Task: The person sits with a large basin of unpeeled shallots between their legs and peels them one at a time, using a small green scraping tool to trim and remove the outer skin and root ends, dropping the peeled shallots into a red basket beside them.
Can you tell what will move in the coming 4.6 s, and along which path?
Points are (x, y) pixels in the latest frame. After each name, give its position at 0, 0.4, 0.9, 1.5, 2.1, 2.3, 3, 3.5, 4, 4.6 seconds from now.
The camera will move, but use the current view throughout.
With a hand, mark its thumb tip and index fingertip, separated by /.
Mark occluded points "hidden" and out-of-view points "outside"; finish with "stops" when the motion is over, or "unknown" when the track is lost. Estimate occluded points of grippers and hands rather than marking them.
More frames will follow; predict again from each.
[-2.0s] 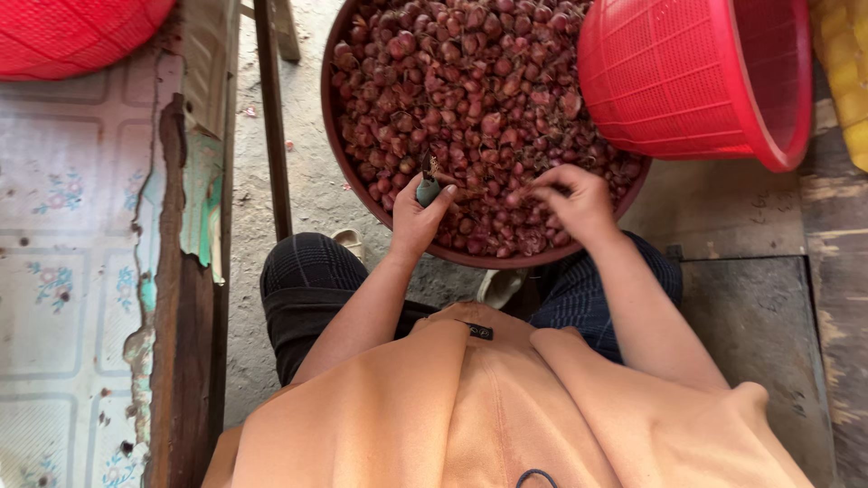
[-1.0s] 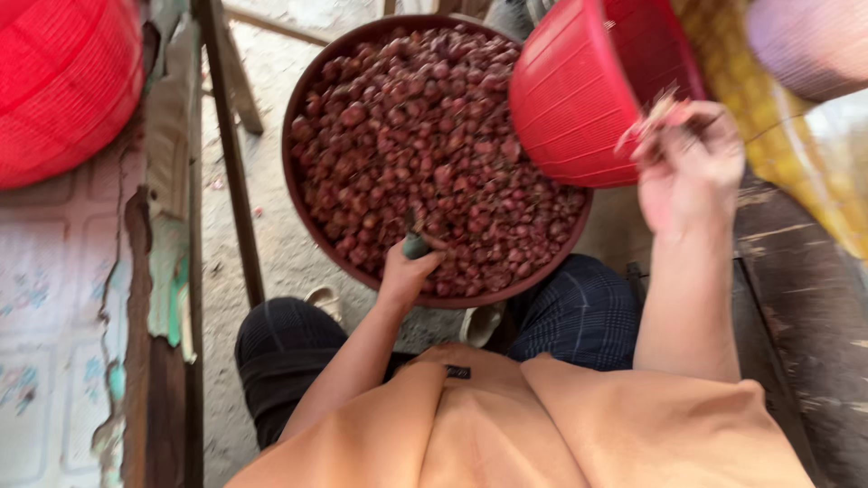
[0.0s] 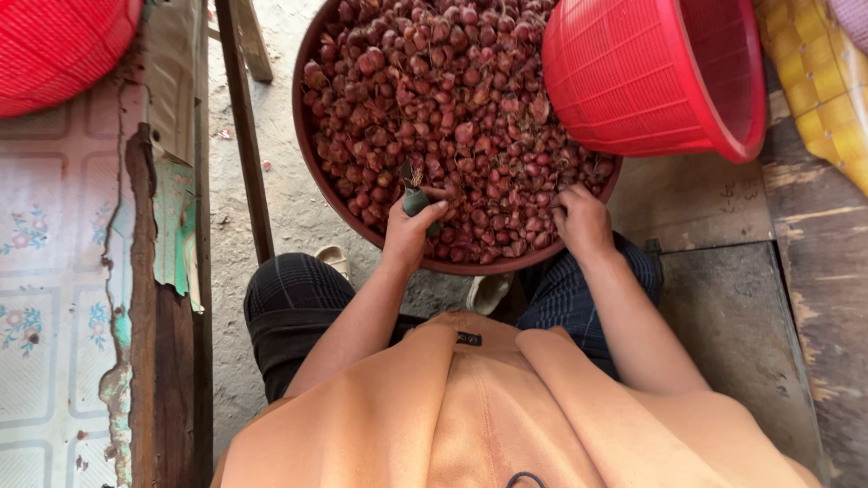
small green-handled knife: (414, 198) (405, 195) (386, 189) (398, 190) (417, 186) (449, 182) (441, 156) (536, 162) (505, 175) hidden
bunch of dry shallot skins: (557, 201) (506, 168) (478, 181) (524, 138) hidden hidden hidden hidden hidden hidden
small red shallot: hidden hidden hidden hidden hidden hidden hidden (468, 165) (473, 185) (466, 175)
left hand: (441, 203)/(443, 194) (432, 197)/(435, 187) (414, 190)/(413, 183) (422, 193)/(429, 187) (433, 192)/(445, 172) (459, 199)/(447, 162) (461, 166)/(458, 141) (463, 169)/(461, 158) (469, 181)/(468, 174) (460, 179)/(452, 169)
right hand: (558, 207)/(561, 200) (511, 178)/(505, 162) (470, 184)/(466, 172) (533, 123)/(531, 121) (512, 144)/(508, 141) (432, 190)/(452, 163) (524, 157)/(539, 110) (516, 171)/(511, 169) (482, 177)/(480, 178) (487, 186)/(475, 159)

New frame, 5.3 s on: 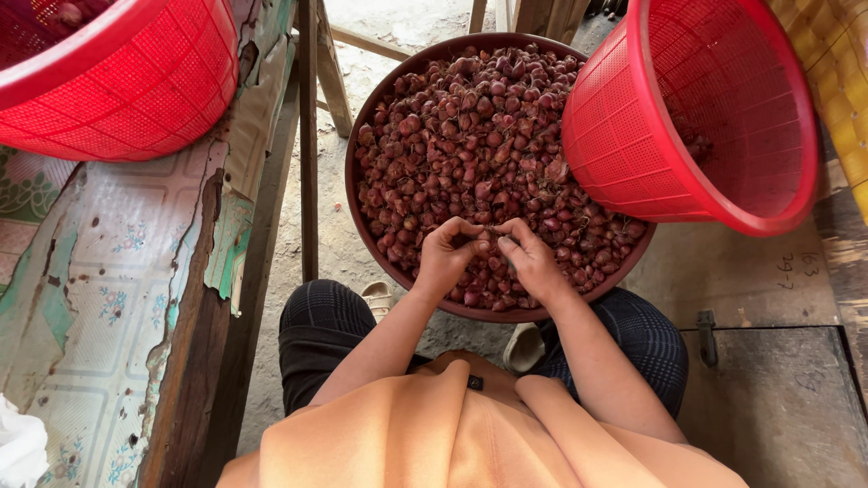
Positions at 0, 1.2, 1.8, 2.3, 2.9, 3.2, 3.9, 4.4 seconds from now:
small green-handled knife: hidden (509, 244) (523, 238) (545, 222) (541, 231) (535, 223) (517, 236) (521, 227)
small red shallot: hidden hidden hidden hidden (515, 227) (509, 220) (496, 221) (500, 204)
left hand: (485, 242)/(481, 233) (493, 254)/(484, 247) (479, 238)/(481, 237) (485, 193)/(484, 181) (513, 224)/(511, 226) (508, 219)/(504, 217) (490, 217)/(491, 217) (505, 212)/(499, 198)
right hand: (501, 238)/(494, 233) (501, 242)/(494, 234) (505, 241)/(506, 231) (524, 225)/(527, 212) (517, 227)/(521, 228) (515, 221)/(516, 211) (505, 232)/(499, 216) (514, 202)/(506, 193)

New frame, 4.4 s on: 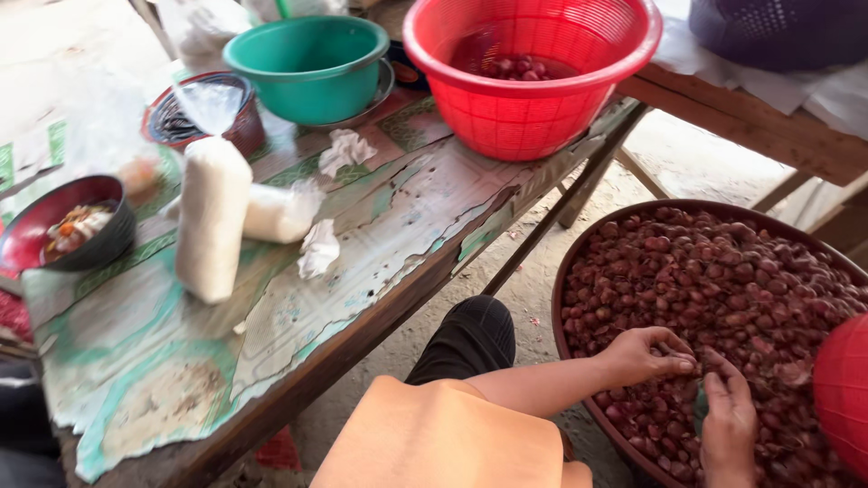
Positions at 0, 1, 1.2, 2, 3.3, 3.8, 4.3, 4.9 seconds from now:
small green-handled knife: (703, 396) (727, 389) (725, 396) (687, 409) (683, 416) (681, 412) stops
small red shallot: (696, 359) (694, 379) (698, 384) (676, 385) (663, 369) (665, 368) (669, 368) (679, 371)
left hand: (701, 367)/(700, 353) (702, 387)/(705, 362) (705, 388)/(708, 369) (666, 377)/(662, 369) (655, 362)/(659, 363) (657, 363)/(660, 361) (659, 366)/(661, 361) (680, 371)/(666, 367)
right hand: (711, 368)/(707, 356) (710, 375)/(705, 379) (703, 379)/(702, 382) (691, 392)/(688, 376) stops

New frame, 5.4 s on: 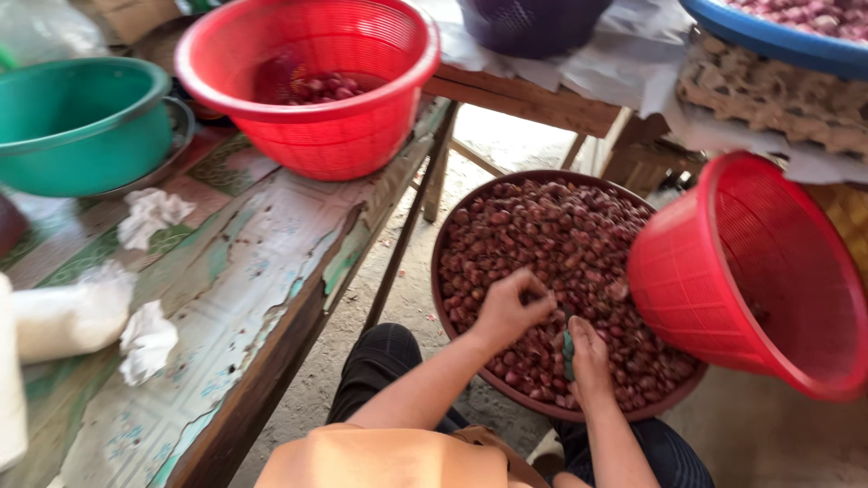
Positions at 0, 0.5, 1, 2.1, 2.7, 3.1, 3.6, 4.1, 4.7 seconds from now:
small green-handled knife: (568, 343) (588, 331) (595, 341) (584, 338) (565, 343) (566, 346) (571, 346) (561, 355) (564, 348)
left hand: (553, 299)/(541, 295) (479, 160)/(465, 154) (541, 318)/(549, 309) (550, 332)/(552, 325) (542, 329)/(541, 321) (549, 339)/(548, 330) (542, 332)/(545, 327) (538, 327)/(537, 318) (539, 326)/(535, 318)
right hand: (571, 322)/(560, 320) (568, 325)/(571, 323) (576, 334)/(578, 329) (565, 331)/(565, 332) (556, 338)/(553, 326) (562, 333)/(558, 330) (549, 338)/(552, 336) (558, 339)/(551, 325) (558, 339)/(553, 323)

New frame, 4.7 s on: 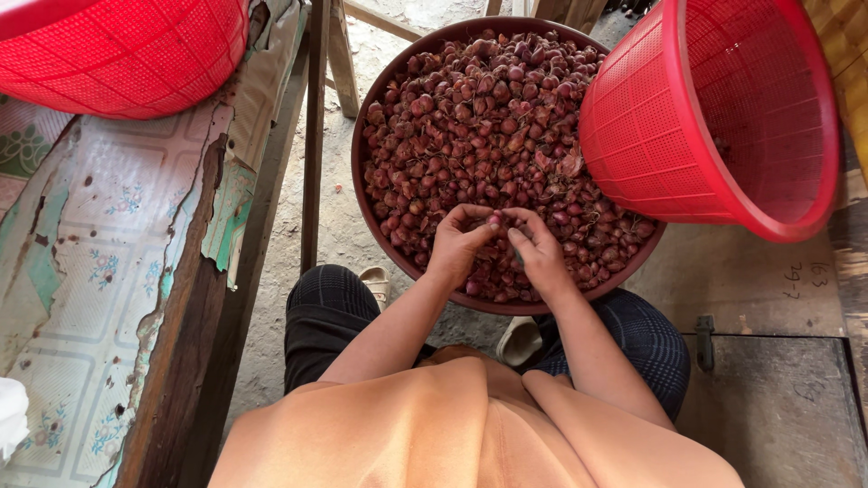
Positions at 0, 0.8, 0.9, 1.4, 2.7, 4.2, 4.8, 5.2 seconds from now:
small green-handled knife: (522, 237) (535, 231) (534, 232) (535, 232) (535, 236) (541, 232) (522, 227) (535, 232)
small red shallot: (496, 218) (506, 224) (505, 225) (508, 230) (511, 207) hidden hidden hidden
small red shallot: hidden hidden hidden hidden hidden hidden (496, 216) (516, 209)
left hand: (492, 221)/(487, 212) (500, 229)/(500, 216) (501, 229)/(502, 217) (498, 227)/(503, 218) (511, 201)/(504, 195) (461, 191)/(462, 189) (493, 217)/(491, 215) (508, 213)/(507, 208)
right hand: (515, 230)/(506, 212) (515, 227)/(517, 227) (517, 228)/(519, 227) (516, 227)/(519, 227) (515, 204)/(504, 185) (514, 225)/(515, 210) (502, 215)/(506, 215) (528, 212)/(529, 188)

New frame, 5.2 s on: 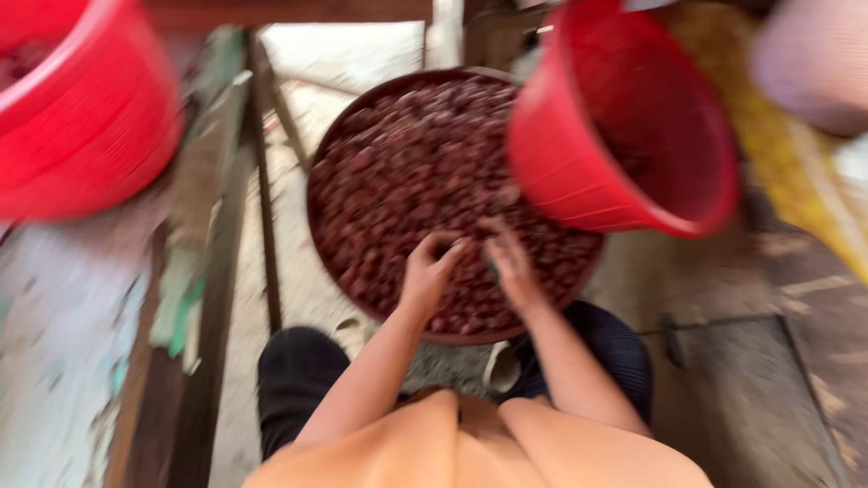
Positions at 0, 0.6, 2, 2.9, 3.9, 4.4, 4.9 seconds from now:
left hand: (462, 246)/(461, 241) (475, 236)/(469, 234) (459, 248)/(460, 244) (402, 213)/(393, 212) (454, 255)/(451, 250) (456, 260)/(450, 254) (459, 263)/(454, 256)
right hand: (481, 243)/(478, 220) (483, 242)/(480, 232) (481, 252)/(470, 244) (473, 262)/(481, 243) (471, 256)/(465, 243) (471, 261)/(462, 249) (480, 255)/(470, 247)

